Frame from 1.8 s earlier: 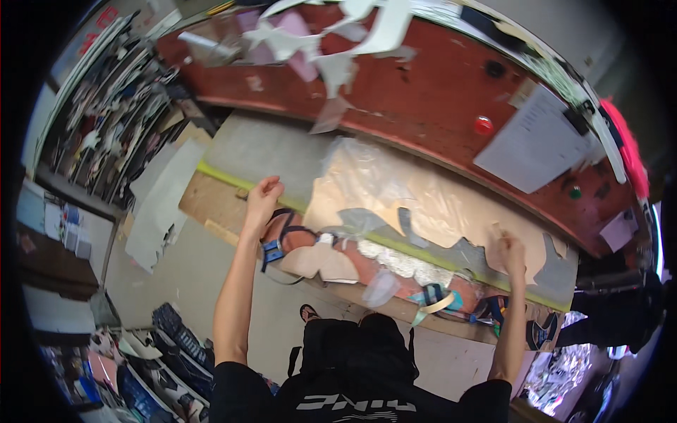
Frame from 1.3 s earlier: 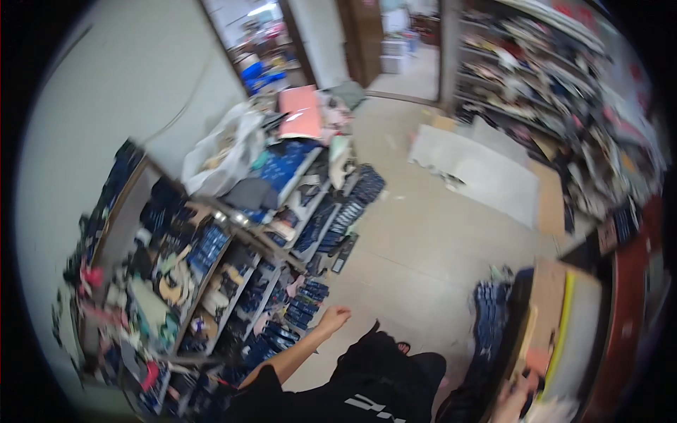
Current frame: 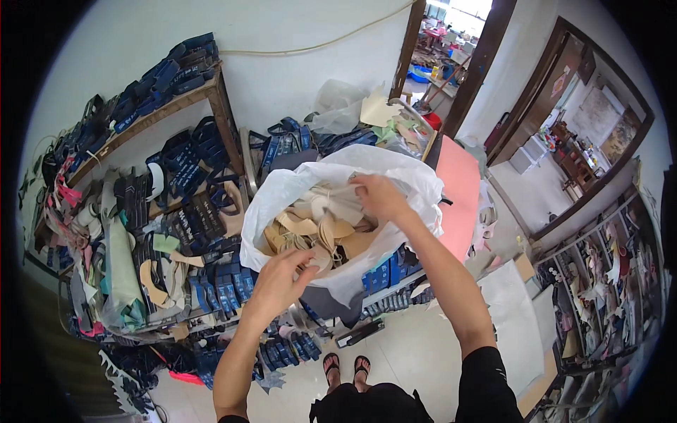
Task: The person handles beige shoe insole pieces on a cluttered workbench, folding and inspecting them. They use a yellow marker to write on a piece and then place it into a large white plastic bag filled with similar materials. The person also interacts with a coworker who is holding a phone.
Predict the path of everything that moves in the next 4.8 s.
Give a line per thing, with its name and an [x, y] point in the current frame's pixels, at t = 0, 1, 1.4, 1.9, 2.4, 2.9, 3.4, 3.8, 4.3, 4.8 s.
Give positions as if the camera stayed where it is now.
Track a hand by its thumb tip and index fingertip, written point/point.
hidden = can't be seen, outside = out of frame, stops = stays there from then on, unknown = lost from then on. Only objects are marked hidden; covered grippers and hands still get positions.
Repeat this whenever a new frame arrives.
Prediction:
large white plastic bag of shoe pieces: [341, 220] [341, 224] [335, 224] [329, 220] [331, 230] [331, 230] [331, 230] [331, 230] [335, 218] [334, 218]
tied bundle of glossy beige shoe pieces: hidden hidden hidden [348, 209] [288, 233] [266, 281] [256, 303] [260, 297] [296, 307] [335, 312]
left hand: [311, 269]/[308, 256] [296, 273]/[291, 233] [278, 281]/[278, 242] [292, 261]/[284, 221] [264, 222]/[275, 201] [232, 272]/[241, 247] [220, 286]/[231, 268] [224, 283]/[231, 266] [297, 319]/[297, 303] [340, 311]/[339, 293]
right hand: [359, 191]/[353, 183] [350, 227]/[341, 217] [312, 276]/[303, 244] [368, 175]/[365, 158] [354, 200]/[347, 177] [341, 300]/[334, 269] [335, 329]/[328, 317] [351, 262]/[347, 254] [348, 174]/[340, 162] [357, 184]/[342, 171]

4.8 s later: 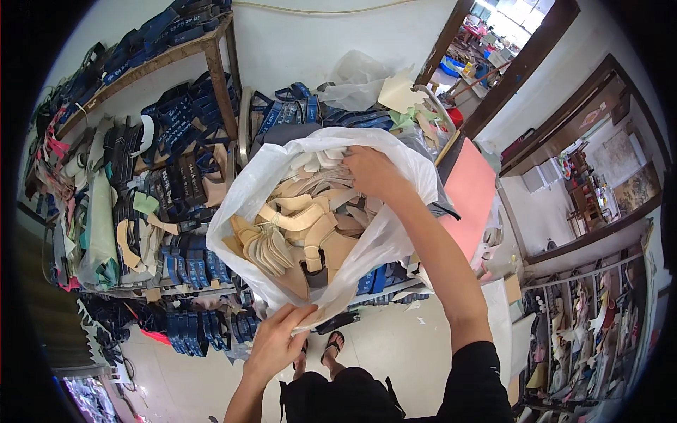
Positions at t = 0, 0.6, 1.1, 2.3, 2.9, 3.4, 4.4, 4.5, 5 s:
large white plastic bag of shoe pieces: [320, 220] [316, 220] [314, 223] [317, 232] [317, 233] [316, 235] [311, 236] [315, 236] [320, 235]
tied bundle of glossy beige shoe pieces: [301, 328] [334, 330] [335, 336] [334, 346] [335, 347] [335, 348] [197, 246] [207, 242] [212, 243]
wide tan shoe piece: [338, 252] [338, 252] [327, 278] [341, 252] [329, 227] [319, 217] [319, 217] hidden hidden
left hand: [308, 328]/[311, 308] [316, 345]/[325, 321] [316, 350]/[326, 327] [317, 355]/[328, 338] [317, 358]/[331, 339] [318, 358]/[331, 339] [234, 264]/[211, 245] [239, 259]/[219, 239] [242, 261]/[223, 238]
right hand: [358, 177]/[343, 159] [345, 184]/[333, 159] [347, 280]/[346, 263] [348, 265]/[347, 219] [354, 244]/[348, 234] [340, 250]/[332, 233] [312, 259]/[314, 242] [311, 259]/[313, 236] [332, 240]/[331, 227]

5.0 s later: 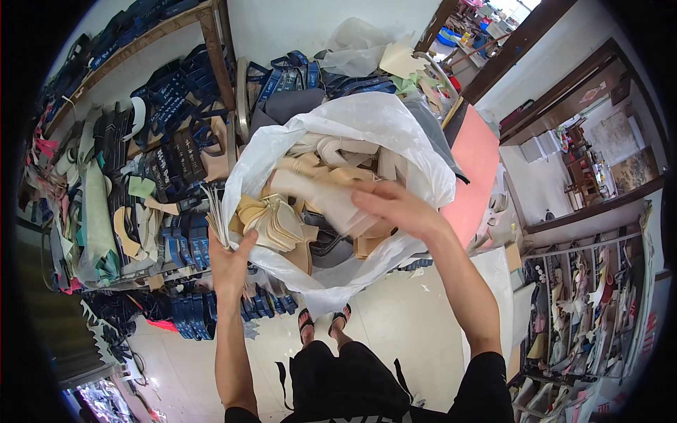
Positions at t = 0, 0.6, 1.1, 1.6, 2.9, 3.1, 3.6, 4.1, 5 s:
large white plastic bag of shoe pieces: [338, 198] [335, 197] [345, 194] [344, 192] [352, 191] [340, 192] [349, 208] [348, 202] [345, 202]
tied bundle of glossy beige shoe pieces: [218, 217] [217, 225] [219, 227] [220, 226] [227, 224] [221, 228] [193, 239] [213, 235] [207, 242]
bundle of curved cream strips: hidden hidden hidden hidden hidden hidden hidden [356, 201] [419, 155]
bundle of pale pink straps: hidden hidden hidden hidden [366, 207] [321, 271] [406, 253] stops
left hand: [253, 232]/[230, 210] [257, 243]/[232, 217] [260, 252]/[237, 225] [260, 254]/[235, 225] [266, 250]/[243, 224] [261, 250]/[238, 225] [233, 262]/[207, 241] [258, 263]/[222, 234] [251, 268]/[222, 242]
right hand: [352, 201]/[347, 190] [398, 211]/[382, 186] [397, 216]/[402, 208] [365, 198]/[367, 202] [374, 165]/[377, 150] [304, 228]/[289, 210] [417, 207]/[411, 183] [378, 201]/[383, 178] [431, 139]/[424, 129]

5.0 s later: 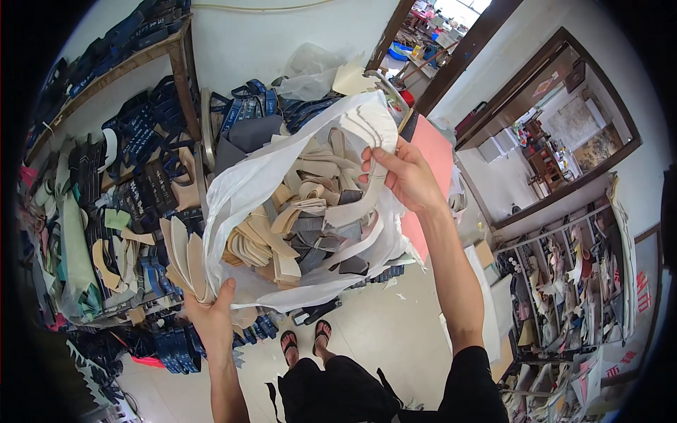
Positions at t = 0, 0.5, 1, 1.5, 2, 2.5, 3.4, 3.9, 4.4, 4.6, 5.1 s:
large white plastic bag of shoe pieces: [307, 211] [314, 208] [315, 210] [313, 215] [322, 210] [303, 200] [317, 198] [308, 197] [331, 187] [336, 183] [335, 192]
tied bundle of glossy beige shoe pieces: [187, 260] [185, 258] [183, 255] [174, 258] [309, 268] [268, 175] [268, 173] [254, 170] [248, 178] [246, 176] [252, 169]
bundle of curved cream strips: [368, 164] [380, 145] [259, 267] [290, 227] stops
thin dark gray strip: hidden hidden hidden hidden hidden hidden hidden hidden hidden [353, 137] [349, 163]
left hand: [229, 281]/[200, 260] [228, 279]/[200, 258] [226, 270]/[196, 252] [214, 276]/[188, 262] [298, 284]/[293, 270] [283, 127]/[289, 119] [283, 92]/[299, 105] [284, 87]/[292, 105] [271, 77]/[293, 82] [272, 76]/[295, 82] [277, 80]/[294, 91]
right hand: [378, 149]/[371, 141] [387, 139]/[382, 123] [298, 280]/[277, 263] [340, 191]/[332, 173] [344, 160]/[333, 154] [339, 168]/[336, 151] [347, 173]/[347, 173] [353, 173]/[354, 170] [362, 168]/[356, 161] [373, 155]/[367, 147] [373, 151]/[360, 142]

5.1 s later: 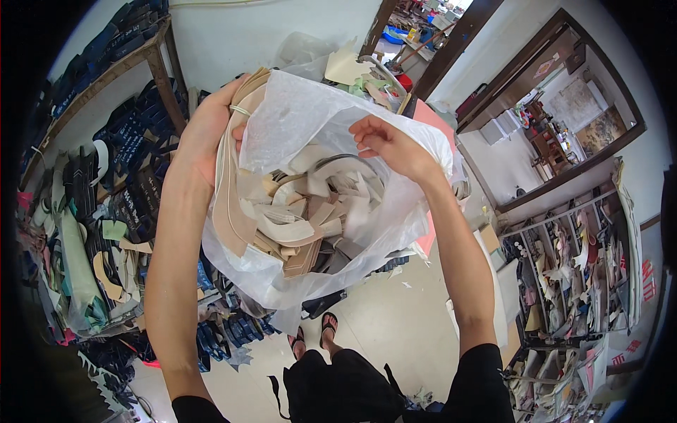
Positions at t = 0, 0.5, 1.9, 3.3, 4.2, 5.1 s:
large white plastic bag of shoe pieces: [326, 192] [319, 194] [324, 198] [301, 206] stops
tied bundle of glossy beige shoe pieces: [230, 180] [238, 180] [221, 192] [276, 253] [282, 243] [310, 239]
left hand: [250, 78]/[268, 88] [253, 82]/[261, 104] [244, 89]/[255, 106] [274, 202]/[283, 198] [249, 229]/[263, 207] [226, 282]/[205, 261]
right hand: [366, 145]/[352, 136] [301, 186]/[293, 181] [341, 141]/[333, 149] [372, 143]/[355, 126] [334, 269]/[322, 254] [356, 289]/[356, 271]

